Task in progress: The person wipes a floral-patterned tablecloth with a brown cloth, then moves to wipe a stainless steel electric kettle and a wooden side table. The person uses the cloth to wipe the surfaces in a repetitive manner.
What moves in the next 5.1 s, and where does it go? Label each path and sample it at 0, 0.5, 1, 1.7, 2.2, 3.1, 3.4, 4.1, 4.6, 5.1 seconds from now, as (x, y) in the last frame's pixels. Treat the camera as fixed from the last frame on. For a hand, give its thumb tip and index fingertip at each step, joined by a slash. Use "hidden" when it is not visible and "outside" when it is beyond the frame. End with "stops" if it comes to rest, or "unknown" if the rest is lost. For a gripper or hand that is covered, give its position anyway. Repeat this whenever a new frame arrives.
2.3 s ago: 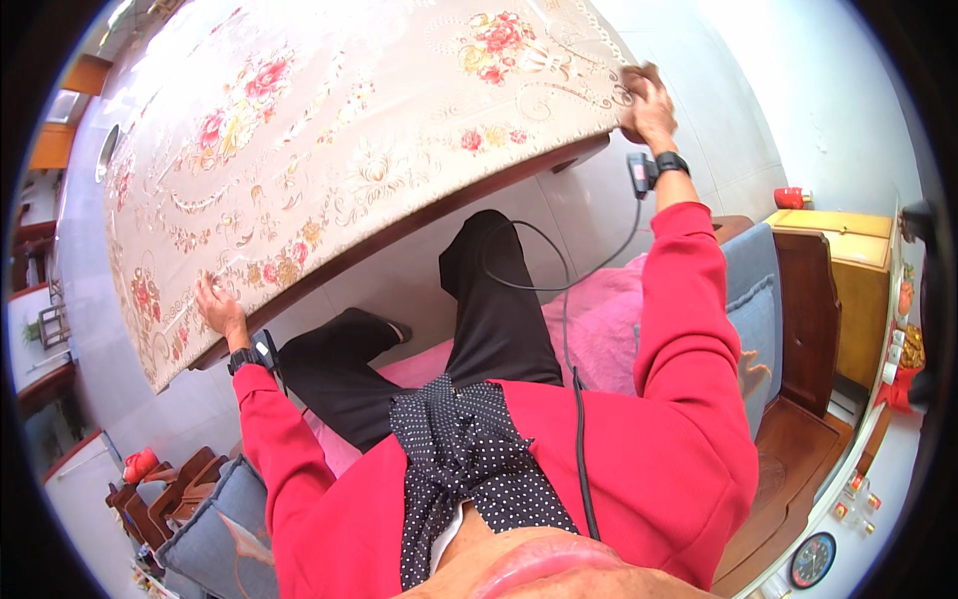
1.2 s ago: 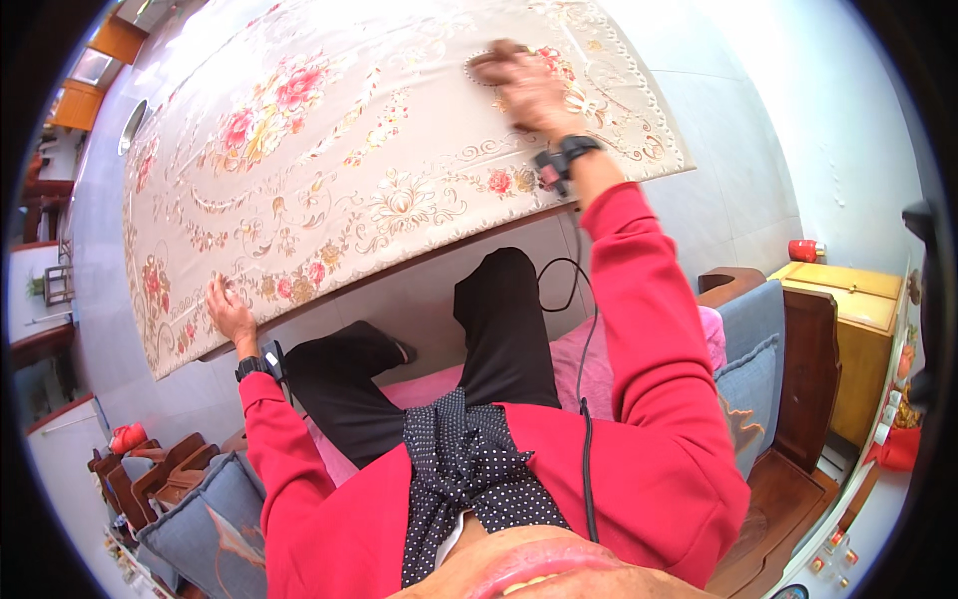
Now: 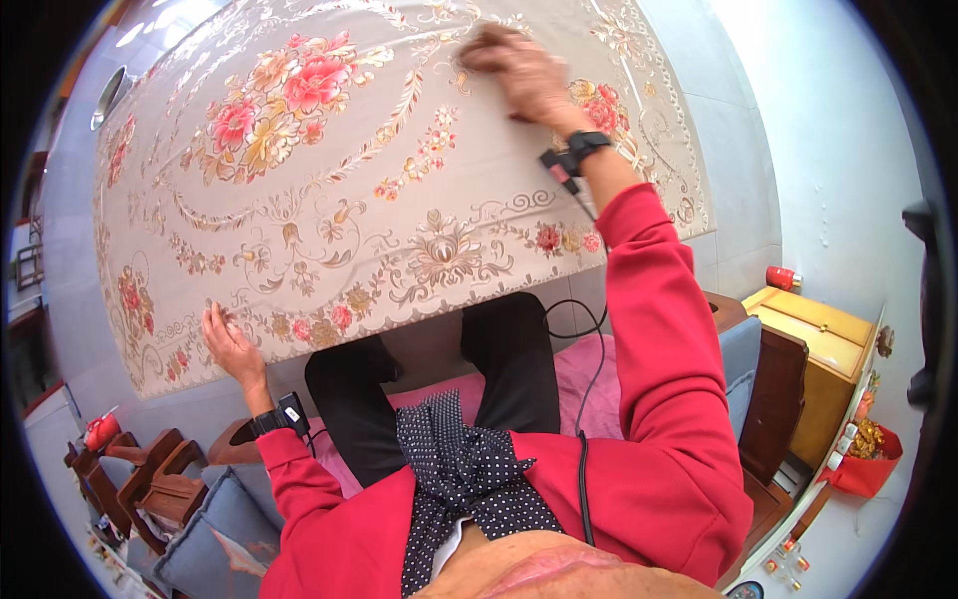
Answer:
brown cloth: (491, 52) (693, 144) (388, 68) (648, 44) (392, 30) outside outside outside outside outside
left hand: (230, 327)/(213, 304) (234, 315)/(214, 292) (319, 101)/(299, 79) (316, 109)/(297, 87) (315, 113)/(296, 91) stops
right hand: (505, 64)/(478, 59) (695, 130)/(693, 119) (395, 88)/(382, 70) (642, 35)/(647, 30) (416, 53)/(399, 38) (395, 4)/outside (438, 2)/outside outside outside outside

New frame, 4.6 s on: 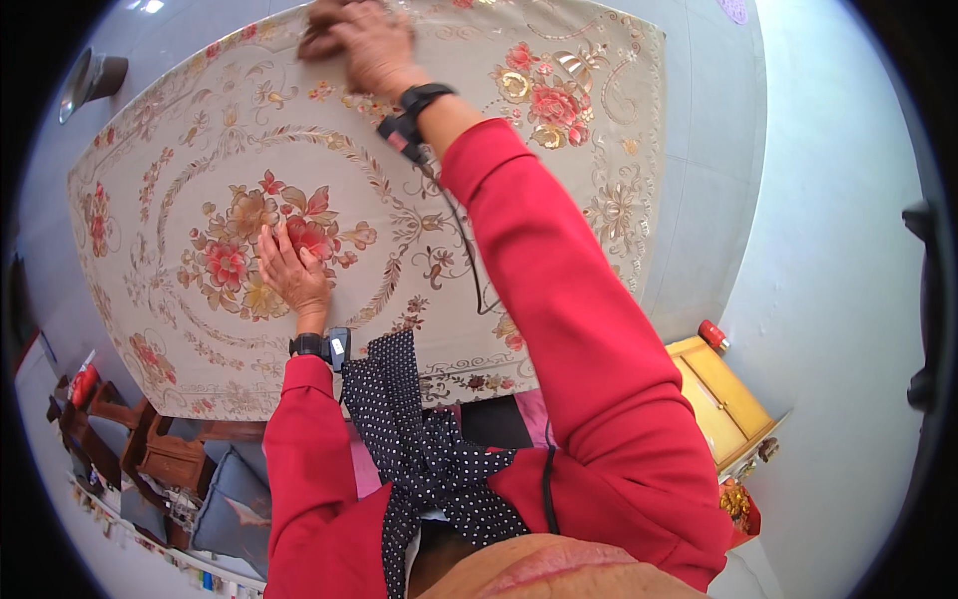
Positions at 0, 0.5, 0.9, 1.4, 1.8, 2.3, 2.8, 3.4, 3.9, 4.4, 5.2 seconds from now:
brown cloth: (329, 30) (593, 35) (637, 50) (655, 152) (642, 251) (614, 344) (528, 393) (502, 397) (475, 405) (391, 416) (264, 399)
left hand: (303, 248)/(280, 222) (297, 249)/(275, 223) (294, 248)/(273, 222) (294, 240)/(272, 215) (293, 226)/(272, 203) (285, 253)/(265, 229) (334, 412)/(323, 396) (353, 477)/(347, 469) (319, 474)/(316, 467) (288, 472)/(288, 465) (216, 464)/(215, 454)
right hand: (351, 60)/(337, 32) (603, 30)/(607, 8) (639, 54)/(649, 37) (653, 158)/(666, 144) (639, 254)/(651, 248) (612, 343)/(618, 339) (539, 387)/(531, 384) (510, 390)/(493, 383) (488, 397)/(461, 396) (386, 427)/(368, 399) (254, 390)/(250, 382)

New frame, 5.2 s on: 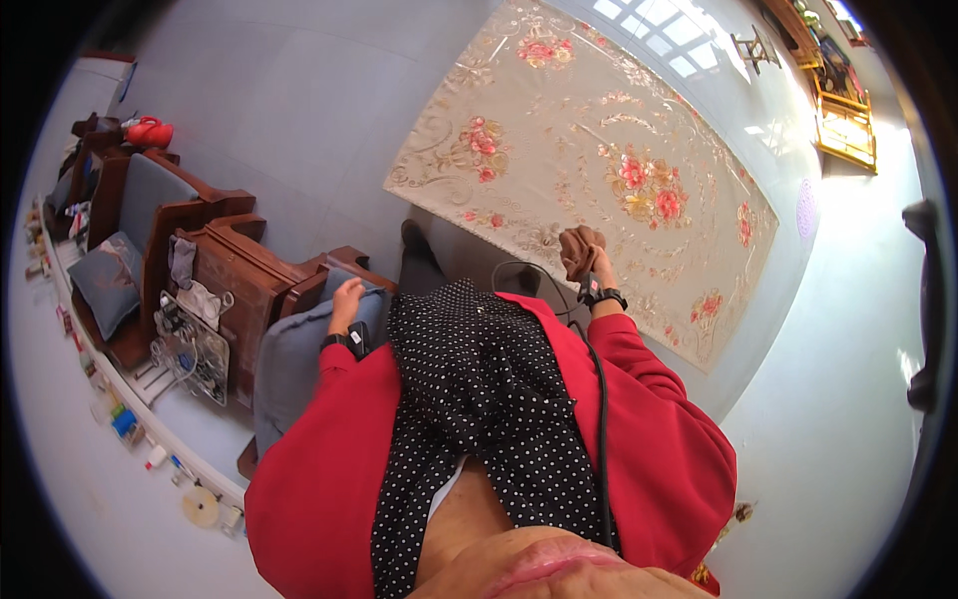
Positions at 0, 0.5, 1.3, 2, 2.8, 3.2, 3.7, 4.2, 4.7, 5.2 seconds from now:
brown cloth: (579, 252) (527, 166) (583, 123) (591, 101) (653, 126) (602, 39) (438, 53) (599, 68) (441, 82) (577, 94)
left hand: (359, 288)/(359, 280) (316, 267)/(318, 263) (301, 281)/(304, 278) (305, 261)/(306, 261) (466, 145)/(466, 151) (469, 147)/(467, 153) (471, 143)/(469, 150) (476, 143)/(475, 150) (458, 156)/(457, 162) (334, 230)/(337, 231)
right hand: (589, 240)/(579, 235) (544, 158)/(530, 155) (554, 121)/(582, 122) (587, 107)/(610, 107) (642, 116)/(661, 127) (587, 42)/(596, 38) (452, 56)/(445, 43) (583, 68)/(597, 64) (457, 91)/(453, 76) (560, 97)/(581, 92)

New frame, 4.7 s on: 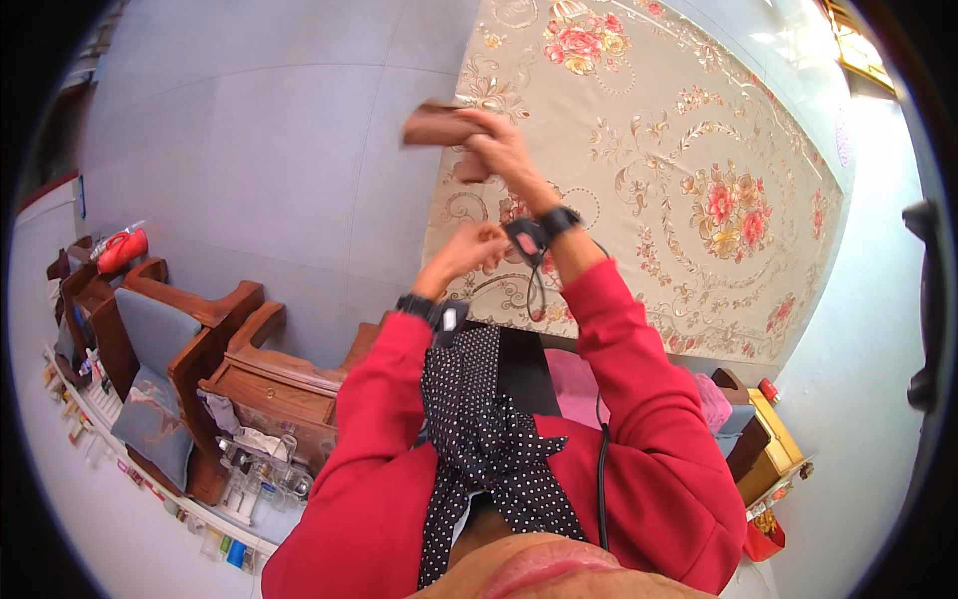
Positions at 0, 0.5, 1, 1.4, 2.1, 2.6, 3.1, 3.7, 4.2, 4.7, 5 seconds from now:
brown cloth: (443, 132) (633, 91) (415, 177) (652, 140) (428, 238) (565, 182) (409, 278) (549, 275) (428, 271) (633, 269) (459, 220)
left hand: (504, 245)/(503, 248) (372, 349)/(376, 346) (381, 352)/(382, 346) (377, 360)/(378, 355) (374, 359)/(376, 353) (375, 370)/(377, 364) (359, 378)/(360, 371) (367, 390)/(369, 383) stops
right hand: (472, 141)/(458, 116) (611, 101)/(634, 85) (426, 173)/(406, 155) (638, 145)/(657, 128) (452, 247)/(436, 222) (552, 210)/(564, 182) (432, 296)/(420, 271) (525, 301)/(545, 274) (447, 288)/(444, 259) (609, 274)/(630, 264) (447, 258)/(452, 228)

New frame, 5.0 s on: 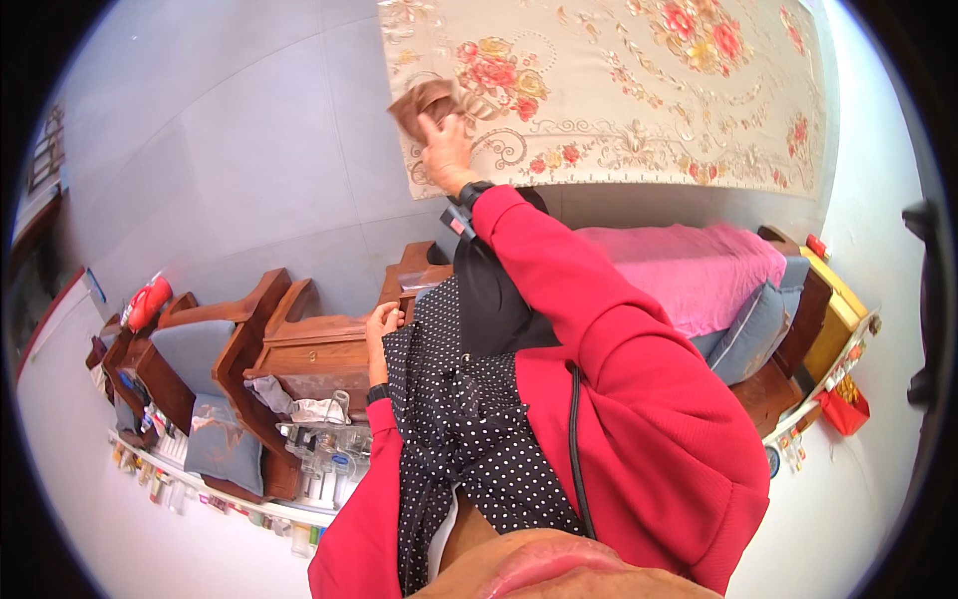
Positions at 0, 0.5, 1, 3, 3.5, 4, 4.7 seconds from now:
brown cloth: (427, 108) (397, 202) (431, 181) outside hidden hidden hidden
left hand: (396, 309)/(398, 304) (389, 333)/(391, 328) (396, 338)/(396, 331) unknown
right hand: (430, 147)/(422, 117) (401, 188)/(389, 194) (443, 145)/(413, 161) (153, 17)/(143, 4) unknown

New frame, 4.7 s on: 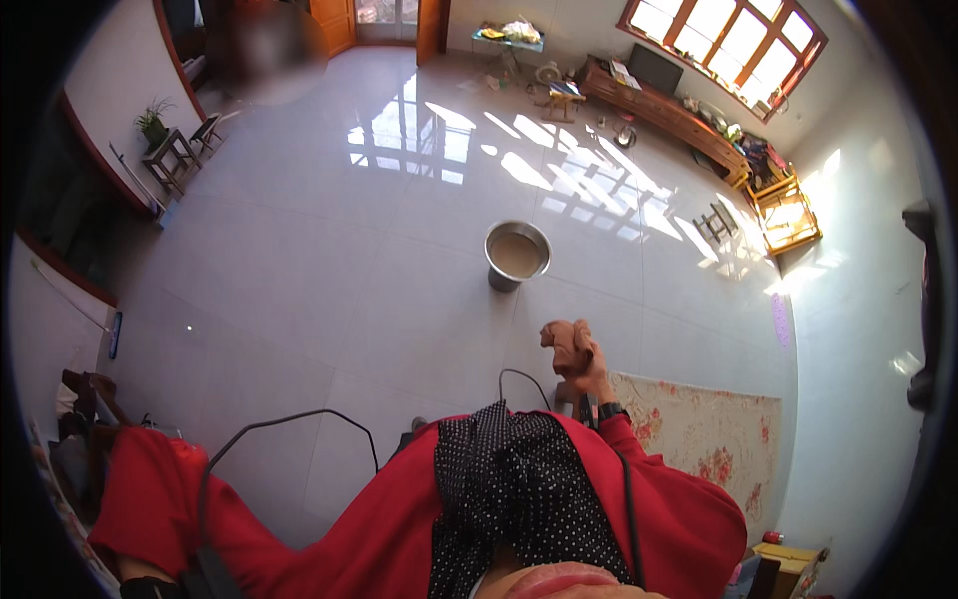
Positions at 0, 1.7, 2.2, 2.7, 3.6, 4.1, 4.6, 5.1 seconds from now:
brown cloth: (567, 346) (567, 353) (566, 359) (560, 367) (591, 391) (618, 373) (663, 338) (693, 241)
right hand: (584, 333)/(564, 331) (588, 347)/(571, 342) (584, 352)/(569, 347) (578, 366)/(563, 355) (598, 393)/(596, 397) (626, 380)/(622, 373) (672, 343)/(668, 341) (699, 239)/(689, 239)

